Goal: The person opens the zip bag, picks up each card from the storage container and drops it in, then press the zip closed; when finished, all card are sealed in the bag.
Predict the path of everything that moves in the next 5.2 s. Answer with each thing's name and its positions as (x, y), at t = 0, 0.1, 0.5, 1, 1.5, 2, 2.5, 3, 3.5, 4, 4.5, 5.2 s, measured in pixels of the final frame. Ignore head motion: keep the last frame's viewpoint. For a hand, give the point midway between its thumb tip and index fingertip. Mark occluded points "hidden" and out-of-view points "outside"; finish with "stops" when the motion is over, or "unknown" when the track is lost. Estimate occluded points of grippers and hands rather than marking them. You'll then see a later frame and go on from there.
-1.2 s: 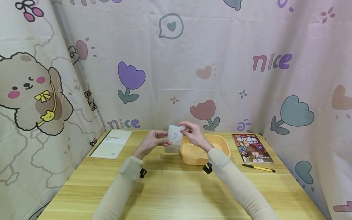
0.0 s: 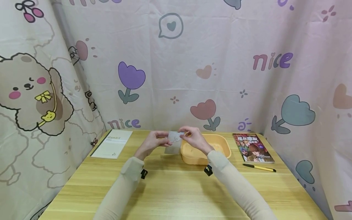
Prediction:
clear zip bag: (173, 145) (173, 145) (172, 145) (172, 146) (172, 148) (172, 150) (172, 150) (172, 152) (173, 153) (170, 152) (167, 150) (167, 149)
white card with a drawing: (174, 141) (174, 142) (173, 145) (172, 148) (172, 151) (172, 154) (172, 154) (172, 156) (173, 157) (170, 156) (167, 153) (167, 153)
right hand: (176, 135) (176, 137) (175, 140) (174, 140) (175, 136) (175, 136) (171, 141) (170, 143) (168, 143) (170, 142) (169, 140) (177, 138)

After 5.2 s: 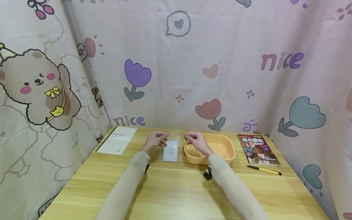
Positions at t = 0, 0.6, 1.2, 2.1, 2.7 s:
left hand: (164, 136) (161, 139) (157, 138) (165, 136) (178, 140)
right hand: (181, 137) (187, 140) (193, 143) stops

